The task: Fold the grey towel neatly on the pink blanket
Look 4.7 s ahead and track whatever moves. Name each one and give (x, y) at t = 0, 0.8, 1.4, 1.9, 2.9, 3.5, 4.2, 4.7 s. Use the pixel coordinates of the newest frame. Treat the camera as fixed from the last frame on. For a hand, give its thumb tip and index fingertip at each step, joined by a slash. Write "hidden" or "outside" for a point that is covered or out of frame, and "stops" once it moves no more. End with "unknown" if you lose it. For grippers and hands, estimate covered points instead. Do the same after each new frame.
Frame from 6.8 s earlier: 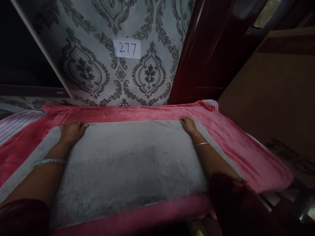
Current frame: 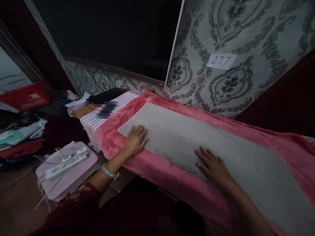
left hand: (148, 138)/(148, 131) (140, 141)/(142, 133) (138, 143)/(143, 133) (139, 142)/(142, 134) (168, 161)/(177, 149) (169, 157)/(177, 149) (205, 145)/(211, 144) (203, 128)/(206, 124)
right hand: (196, 160)/(193, 150) (158, 120)/(157, 115) (143, 116)/(142, 111) (145, 108)/(146, 105) (171, 122)/(170, 116) (176, 121)/(176, 114) (183, 156)/(180, 145) (183, 156)/(179, 142)

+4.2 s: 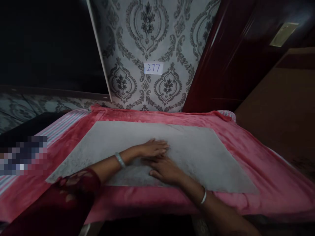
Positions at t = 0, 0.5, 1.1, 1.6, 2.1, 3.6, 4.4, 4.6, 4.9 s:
left hand: (164, 152)/(170, 147) (161, 132)/(163, 126) (177, 141)/(181, 135) (173, 131)/(175, 126) (179, 177)/(187, 170) (182, 189)/(196, 179) (184, 187)/(196, 177) (181, 176)/(188, 171) (149, 172)/(153, 156)
right hand: (148, 174)/(142, 161) (147, 174)/(141, 159) (160, 179)/(153, 160) (160, 178)/(153, 160) (179, 139)/(175, 132) (199, 127)/(199, 124) unknown

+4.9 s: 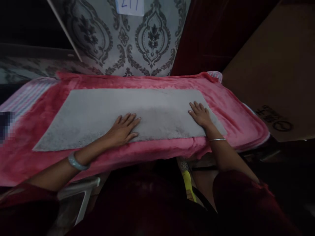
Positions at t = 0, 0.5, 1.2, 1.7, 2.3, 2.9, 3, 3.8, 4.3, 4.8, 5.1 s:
left hand: (137, 133)/(140, 120) (128, 139)/(130, 126) (127, 140)/(129, 126) (125, 138)/(127, 127) (134, 155)/(135, 138) (130, 155)/(130, 138) (124, 152)/(123, 136) (105, 153)/(103, 139) (99, 153)/(100, 143) (95, 144)/(89, 132) (93, 145)/(88, 132)
right hand: (189, 111)/(189, 103) (189, 112)/(189, 104) (188, 112)/(188, 105) (188, 112)/(188, 105) (132, 130)/(125, 124) (124, 118)/(118, 110) (118, 124)/(112, 117) (96, 131)/(87, 126) (94, 121)/(89, 113) (84, 116)/(80, 109) (87, 106)/(86, 101)

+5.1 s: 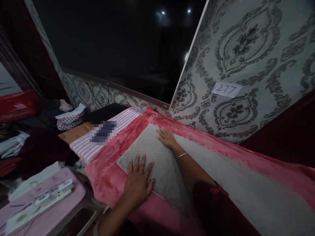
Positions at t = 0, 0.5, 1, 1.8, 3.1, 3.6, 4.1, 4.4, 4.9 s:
left hand: (151, 179)/(153, 163) (145, 171)/(144, 157) (142, 171)/(141, 157) (139, 170)/(137, 155) (172, 204)/(174, 187) (175, 200)/(178, 185) (188, 206)/(190, 193) (208, 189)/(209, 177) (219, 170)/(216, 158)
right hand: (157, 137)/(156, 131) (143, 150)/(139, 141) (146, 134)/(147, 128) (141, 153)/(136, 144) (172, 164)/(168, 153) (183, 170)/(180, 157) (200, 165)/(197, 155) (221, 170)/(220, 160) (228, 173)/(227, 164)

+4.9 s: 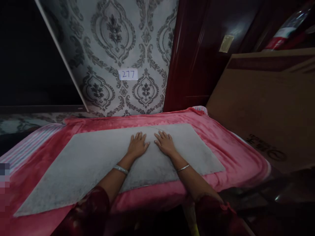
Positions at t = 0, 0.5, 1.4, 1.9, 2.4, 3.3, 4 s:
right hand: (154, 141)/(154, 135) (177, 133)/(178, 128) (178, 132)/(180, 128) (198, 145)/(198, 139) (212, 150)/(212, 150) (215, 150)/(215, 154) (211, 149)/(209, 145)

